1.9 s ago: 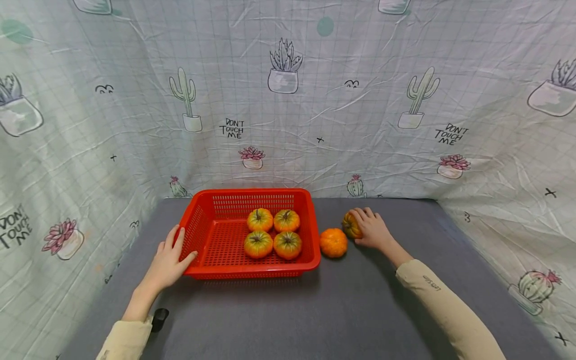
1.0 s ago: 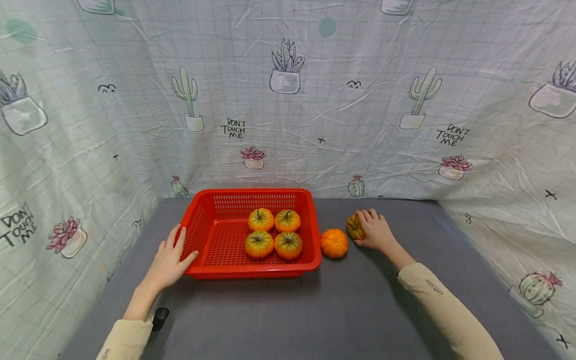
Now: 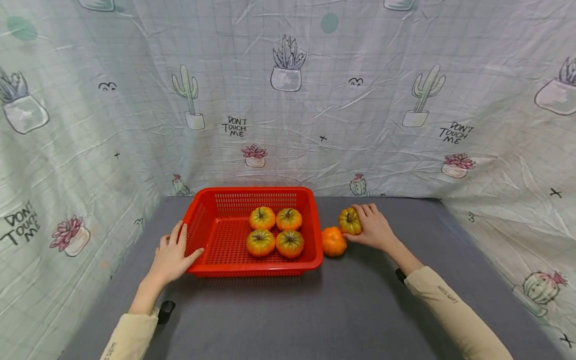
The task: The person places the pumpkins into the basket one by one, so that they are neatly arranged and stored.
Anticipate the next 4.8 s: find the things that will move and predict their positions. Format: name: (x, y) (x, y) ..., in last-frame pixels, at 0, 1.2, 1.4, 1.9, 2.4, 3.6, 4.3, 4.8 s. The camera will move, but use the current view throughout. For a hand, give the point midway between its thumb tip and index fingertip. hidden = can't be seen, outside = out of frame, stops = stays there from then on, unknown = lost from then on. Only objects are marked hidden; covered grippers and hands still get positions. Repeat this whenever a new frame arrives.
small orange and green pumpkin: (351, 222) (317, 218) (310, 215) (289, 205) (269, 197) (239, 207) (234, 212) (236, 215)
right hand: (346, 222) (311, 217) (304, 215) (282, 205) (262, 197) (232, 206) (228, 209) (231, 213)

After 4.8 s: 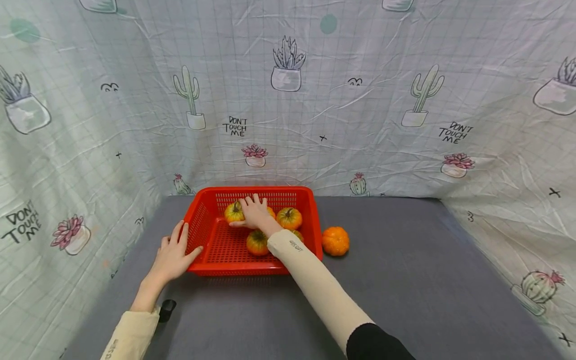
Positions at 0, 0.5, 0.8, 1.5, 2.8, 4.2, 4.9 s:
right hand: (231, 213) (232, 217) (232, 219) (232, 216) (272, 207) (325, 231) (327, 234)

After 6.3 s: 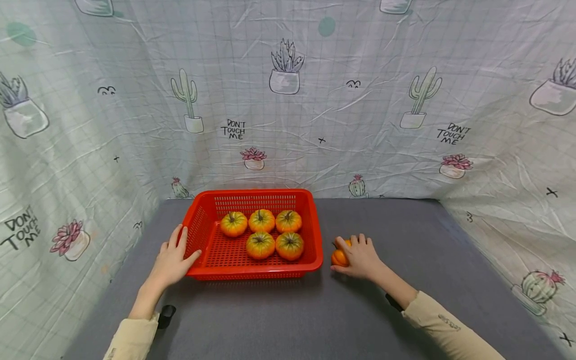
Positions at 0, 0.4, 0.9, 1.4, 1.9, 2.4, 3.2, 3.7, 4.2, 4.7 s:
small orange and green pumpkin: (344, 256) (346, 258) (347, 259) (346, 258) (345, 253) (342, 241) (325, 228) (309, 216) (290, 204) (262, 202)
right hand: (333, 257) (336, 259) (340, 261) (337, 260) (337, 255) (336, 240) (318, 227) (302, 214) (283, 202) (255, 200)

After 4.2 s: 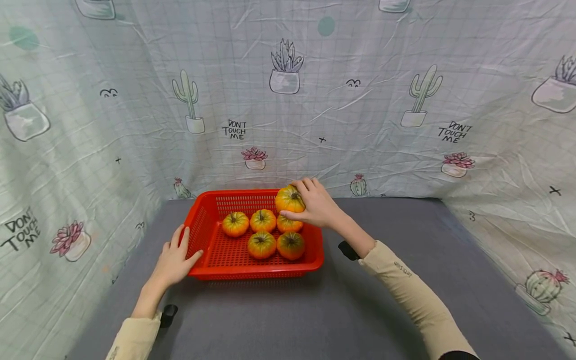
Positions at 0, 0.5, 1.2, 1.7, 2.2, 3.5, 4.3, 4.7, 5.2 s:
small orange and green pumpkin: (291, 202) (262, 200) (236, 211) (233, 221) (232, 231) (232, 242) (230, 247) stops
right hand: (284, 200) (256, 199) (229, 212) (225, 222) (223, 233) (223, 245) (229, 247) (229, 235) (244, 226)

